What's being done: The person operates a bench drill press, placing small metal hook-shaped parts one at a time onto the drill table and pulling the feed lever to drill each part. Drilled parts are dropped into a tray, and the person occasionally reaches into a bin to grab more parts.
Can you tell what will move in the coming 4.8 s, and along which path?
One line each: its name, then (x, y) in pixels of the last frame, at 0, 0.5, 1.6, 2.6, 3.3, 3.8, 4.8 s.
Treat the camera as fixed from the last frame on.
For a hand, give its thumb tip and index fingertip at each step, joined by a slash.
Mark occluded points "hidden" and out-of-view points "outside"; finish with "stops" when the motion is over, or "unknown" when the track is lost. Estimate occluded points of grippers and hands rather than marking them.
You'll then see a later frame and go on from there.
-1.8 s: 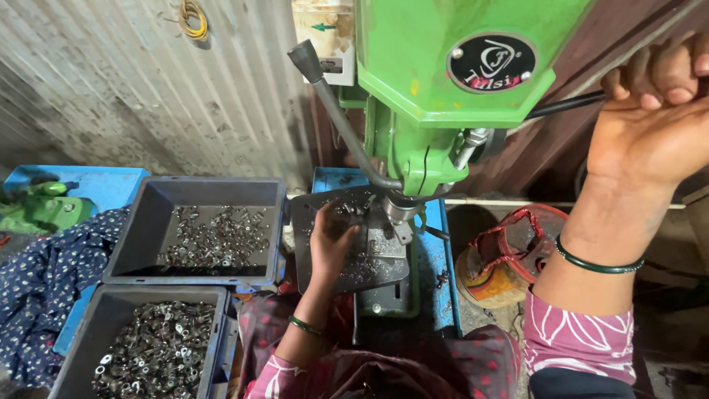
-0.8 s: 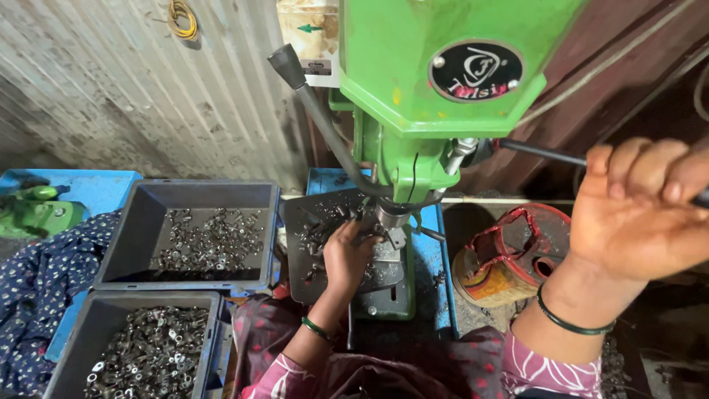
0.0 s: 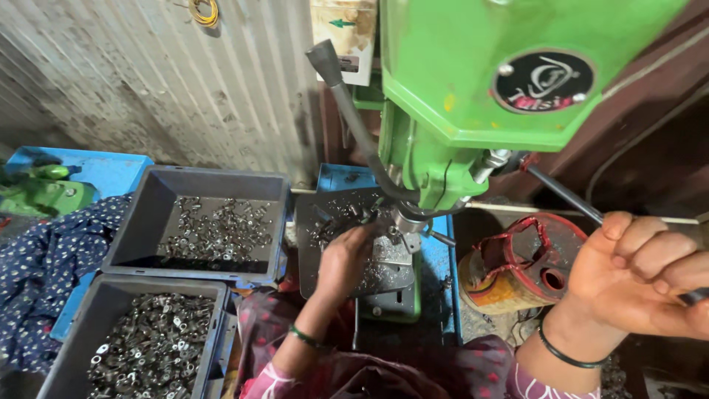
black drill press feed lever: (592, 214) (637, 101) (627, 127) (612, 189) (621, 168) (599, 220) (622, 169)
left hand: (371, 243)/(369, 230) (386, 229)/(380, 235) (385, 246)/(381, 237) (380, 258)/(373, 226) (367, 258)/(365, 233) (387, 260)/(384, 226) (362, 236)/(363, 227)
right hand: outside/(662, 284) outside outside/(698, 158) outside/(682, 247) outside/(692, 224) outside/(658, 293) outside/(691, 218)

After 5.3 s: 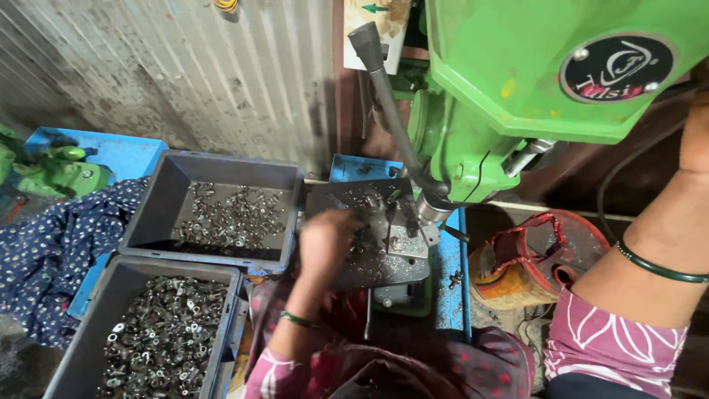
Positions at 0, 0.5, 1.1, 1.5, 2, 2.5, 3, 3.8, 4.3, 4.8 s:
black drill press feed lever: (665, 130) (676, 88) (670, 93) (662, 91) (642, 183) (627, 224) (674, 99) (667, 92) (665, 91) (630, 222)
small metal hook-shaped part: hidden hidden hidden (395, 229) (408, 226) stops
left hand: (350, 226)/(358, 222) (347, 205)/(337, 203) (379, 223)/(365, 220) (398, 238)/(388, 231) (400, 233)/(384, 219) (365, 220)/(354, 210) (389, 221)/(384, 215) (404, 239)/(398, 230) (406, 235)/(400, 225) (404, 230)/(401, 221)

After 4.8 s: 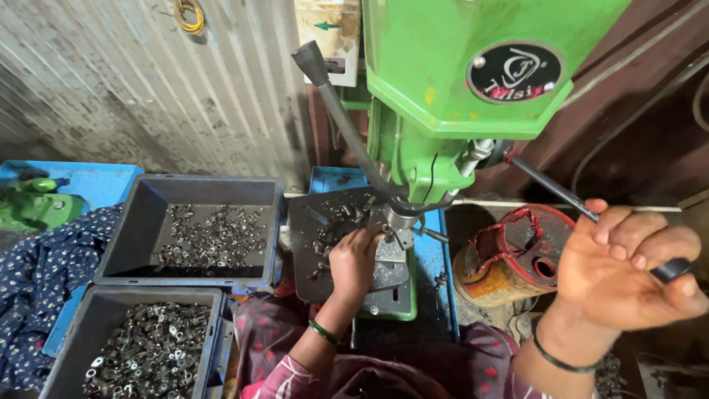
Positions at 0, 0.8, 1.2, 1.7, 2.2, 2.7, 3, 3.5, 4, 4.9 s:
black drill press feed lever: (584, 209) (576, 198) (594, 114) (573, 201) (598, 70) (601, 84) (601, 90) (593, 93) (587, 161) (580, 191)
left hand: (381, 236)/(378, 227) (379, 237)/(378, 225) (380, 240)/(378, 231) (375, 237)/(376, 224) (323, 226)/(326, 217) (348, 206)/(342, 200) (348, 207)/(344, 197) (380, 235)/(374, 227) (381, 235)/(374, 226) (372, 237)/(372, 222)
right hand: (702, 272)/(638, 260) outside/(643, 250) outside/(695, 114) (692, 261)/(629, 260) outside/(674, 79) outside/(673, 94) outside/(678, 99) outside/(677, 103) outside/(661, 205) outside/(650, 240)

